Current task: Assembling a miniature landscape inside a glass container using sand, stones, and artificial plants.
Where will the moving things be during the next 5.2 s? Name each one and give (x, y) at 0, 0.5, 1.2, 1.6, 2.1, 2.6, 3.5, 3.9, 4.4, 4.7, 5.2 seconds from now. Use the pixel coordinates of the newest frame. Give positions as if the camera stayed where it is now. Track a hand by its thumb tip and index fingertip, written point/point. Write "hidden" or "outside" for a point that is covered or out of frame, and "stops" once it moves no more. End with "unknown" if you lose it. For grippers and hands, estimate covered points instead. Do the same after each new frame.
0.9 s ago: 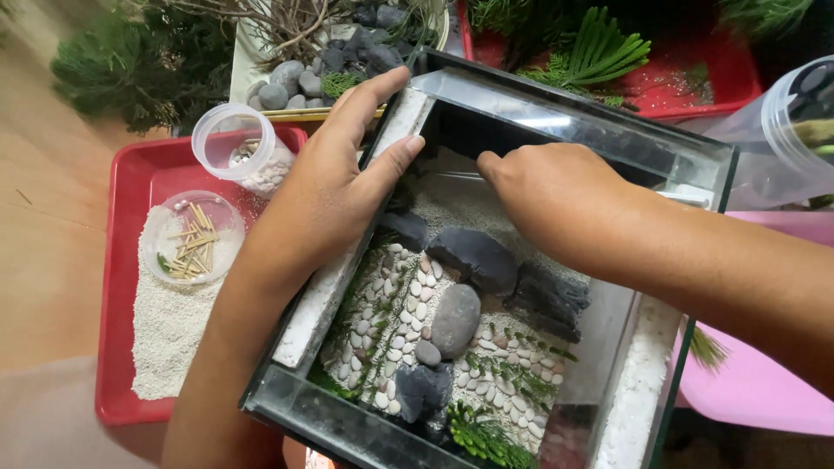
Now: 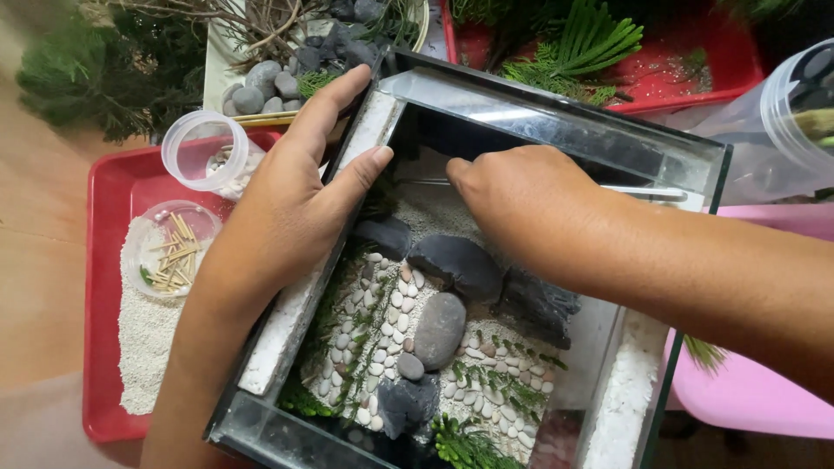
long metal tweezers: (541, 188) (540, 186) (537, 188) (535, 190) (534, 192) (534, 194) (534, 193) (536, 194) (561, 189) (546, 194) (545, 192)
right hand: (514, 207)/(480, 194) (516, 205)/(483, 198) (509, 205)/(475, 192) (505, 208)/(475, 195) (497, 210)/(476, 197) (493, 209)/(477, 199) (494, 209)/(476, 196) (500, 208)/(482, 197) (522, 208)/(491, 191) (511, 209)/(485, 200) (508, 206)/(486, 196)

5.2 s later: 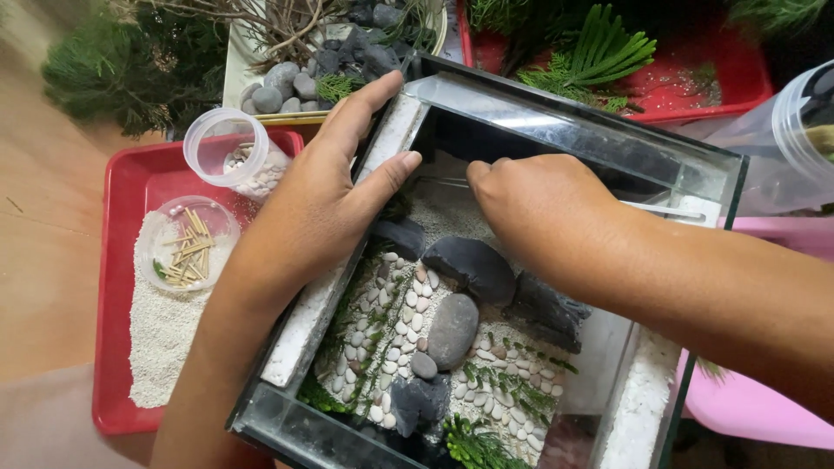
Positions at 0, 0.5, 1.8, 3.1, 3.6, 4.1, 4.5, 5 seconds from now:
long metal tweezers: (560, 197) (566, 203) (543, 183) (556, 178) (544, 190) (539, 193) stops
left hand: (409, 156)/(398, 75) (408, 158)/(399, 74) (38, 272)/(51, 264) (115, 282)/(142, 274) (127, 267)/(136, 256) (109, 264)/(144, 260) (127, 262)/(138, 252) (124, 263)/(141, 256)
right hand: (524, 209)/(502, 199) (541, 218)/(506, 202) (556, 187)/(575, 201) (571, 196)/(563, 181) (551, 203)/(548, 188) (542, 206)/(542, 194) (541, 210)/(540, 196) (538, 213)/(536, 197)

